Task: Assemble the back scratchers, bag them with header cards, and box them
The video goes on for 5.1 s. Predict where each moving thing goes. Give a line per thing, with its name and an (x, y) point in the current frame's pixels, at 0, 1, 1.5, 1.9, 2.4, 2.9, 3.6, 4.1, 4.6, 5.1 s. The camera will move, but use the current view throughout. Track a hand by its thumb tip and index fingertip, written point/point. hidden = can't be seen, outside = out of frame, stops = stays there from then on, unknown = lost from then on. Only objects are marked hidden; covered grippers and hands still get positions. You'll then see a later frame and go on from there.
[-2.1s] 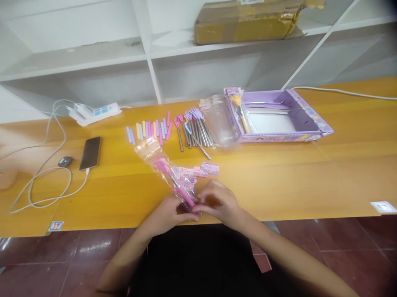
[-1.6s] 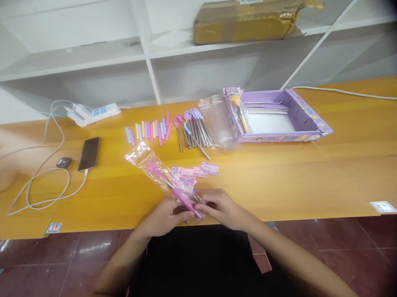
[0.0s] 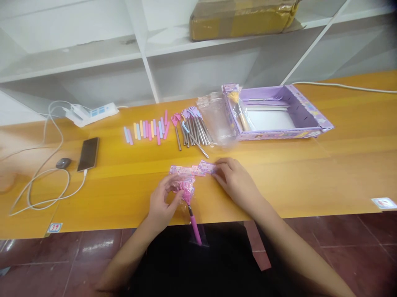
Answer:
pink back scratcher in clear bag: (190, 211) (192, 212) (192, 212) (190, 212) (189, 211) (189, 212) (186, 212) (183, 213) stops
purple header card: (207, 167) (211, 170) (186, 186) (183, 174) (182, 164) (182, 168) (179, 163) (173, 168) (173, 171) (172, 178)
left hand: (181, 192)/(177, 175) (184, 194)/(178, 179) (184, 196)/(179, 178) (183, 199)/(172, 176) (182, 199)/(173, 171) (181, 204)/(169, 170) (172, 207)/(170, 170) (157, 210)/(167, 170) (157, 203)/(166, 167) (156, 203)/(166, 166)
right hand: (214, 173)/(214, 169) (220, 171)/(221, 175) (201, 196)/(192, 198) (195, 169)/(195, 168) (190, 164)/(196, 164) (190, 168)/(191, 167) (189, 163)/(191, 162) (183, 164)/(185, 165) (186, 168)/(180, 170) (186, 184)/(175, 177)

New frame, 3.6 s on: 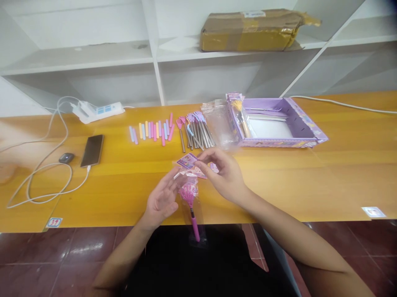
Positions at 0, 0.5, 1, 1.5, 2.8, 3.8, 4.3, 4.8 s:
pink back scratcher in clear bag: (192, 210) (190, 210) (190, 210) (189, 210) (190, 210) (191, 209) (251, 129) (253, 122)
purple header card: (188, 162) (183, 166) (183, 169) (181, 176) (183, 185) (188, 187) (256, 82) hidden
left hand: (178, 204)/(177, 169) (164, 205)/(174, 168) (165, 199)/(174, 165) (164, 199)/(174, 164) (179, 190)/(185, 176) (188, 201)/(182, 188) (181, 197)/(175, 170) (185, 198)/(188, 180)
right hand: (196, 163)/(199, 162) (191, 163)/(193, 164) (195, 166)/(188, 168) (192, 183)/(183, 175) (197, 195)/(182, 188) (195, 224)/(197, 227) (246, 154)/(244, 151) (245, 120)/(248, 116)

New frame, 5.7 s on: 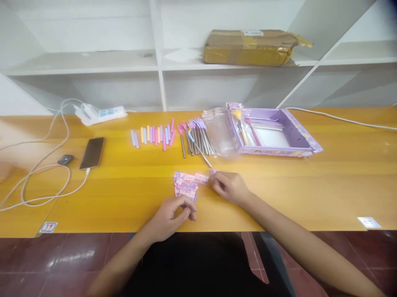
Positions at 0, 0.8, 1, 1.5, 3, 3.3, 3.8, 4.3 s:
blue-claw telescopic back scratcher: (200, 152) (200, 152) (200, 152) (206, 144) (233, 199) (230, 195) (232, 202) (223, 191)
light blue handle grip: (133, 138) (133, 138) (133, 138) (130, 142) (186, 194) (188, 197) (187, 201) (182, 193)
left hand: (192, 208)/(194, 213) (127, 135)/(122, 133) (131, 136)/(126, 135) (132, 146)/(129, 149) (170, 196)/(180, 192) (171, 199)/(182, 194) (168, 203)/(181, 198) (166, 196)/(173, 191)
right hand: (215, 181)/(212, 185) (200, 153)/(205, 154) (199, 155)/(204, 155) (209, 156)/(213, 162) (232, 197)/(215, 197) (231, 191)/(216, 195) (232, 200)/(212, 202) (246, 179)/(237, 186)

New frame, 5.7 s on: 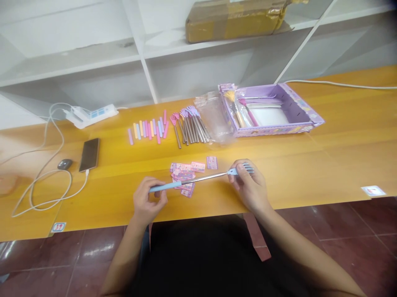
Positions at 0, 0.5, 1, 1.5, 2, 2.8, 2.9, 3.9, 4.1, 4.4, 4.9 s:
blue-claw telescopic back scratcher: (211, 177) (208, 179) (205, 185) (202, 187) (200, 188) (201, 187) (200, 187) (225, 173) (225, 173) (223, 173) (209, 176)
light blue handle grip: (166, 186) (166, 188) (170, 190) (172, 190) (173, 191) (181, 191) (184, 192) (121, 187) (121, 188) (120, 188) (141, 188)
left hand: (164, 189)/(164, 184) (168, 190)/(165, 184) (171, 191)/(170, 185) (173, 191)/(171, 190) (170, 190)/(171, 190) (183, 193)/(180, 189) (187, 196)/(186, 192) (116, 179)/(114, 190) (118, 179)/(117, 189) (114, 181)/(116, 190) (131, 188)/(135, 191)
right hand: (238, 163)/(233, 170) (231, 168)/(226, 175) (221, 176)/(215, 183) (214, 179)/(208, 186) (212, 180)/(206, 187) (212, 176)/(206, 184) (210, 177)/(205, 186) (327, 148)/(343, 157) (325, 151)/(342, 158) (320, 149)/(334, 160) (275, 152)/(276, 168)

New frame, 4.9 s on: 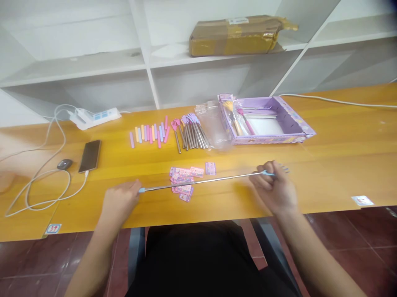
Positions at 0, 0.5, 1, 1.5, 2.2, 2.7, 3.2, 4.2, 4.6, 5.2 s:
blue-claw telescopic back scratcher: (208, 181) (199, 199) (198, 198) (197, 191) (215, 187) (216, 186) (217, 179) (202, 203) stops
light blue handle grip: (140, 191) (185, 201) (183, 199) (169, 194) (107, 196) (110, 195) (112, 192) (188, 204) (187, 205) (182, 204)
left hand: (131, 190)/(134, 194) (175, 200)/(178, 203) (172, 200)/(176, 203) (155, 194)/(158, 198) (106, 188)/(103, 198) (108, 186)/(106, 195) (108, 189)/(106, 198) (174, 202)/(179, 205) (176, 204)/(179, 207) (168, 201)/(173, 206)
right hand: (271, 160)/(272, 175) (214, 185)/(211, 202) (208, 183)/(205, 199) (227, 172)/(224, 189) (314, 163)/(323, 179) (311, 163)/(320, 177) (309, 157)/(316, 171) (220, 188)/(215, 205) (218, 188)/(213, 205) (230, 184)/(225, 203)

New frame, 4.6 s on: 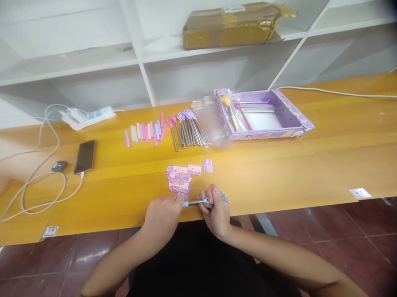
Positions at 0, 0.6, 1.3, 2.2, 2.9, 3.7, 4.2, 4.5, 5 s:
blue-claw telescopic back scratcher: (198, 202) (200, 200) (213, 189) (216, 186) (205, 203) (184, 182) (179, 171) stops
light blue handle grip: (184, 204) (179, 202) (113, 202) (117, 198) (192, 205) (169, 187) (167, 183) (175, 180) (177, 191)
clear plastic bag: hidden hidden hidden hidden hidden (210, 122) (209, 123) (228, 119) (131, 177)
left hand: (173, 203)/(177, 206) (166, 200)/(170, 205) (102, 200)/(112, 200) (111, 194)/(115, 200) (177, 201)/(182, 205) (168, 188)/(169, 190) (171, 186)/(170, 180) (173, 186)/(182, 188) (184, 201)/(188, 182)
right hand: (214, 186)/(211, 203) (227, 182)/(222, 201) (300, 159)/(315, 169) (309, 156)/(315, 173) (225, 185)/(221, 202) (217, 153)/(215, 140) (220, 137)/(219, 139) (237, 150)/(239, 148) (197, 203)/(185, 204)

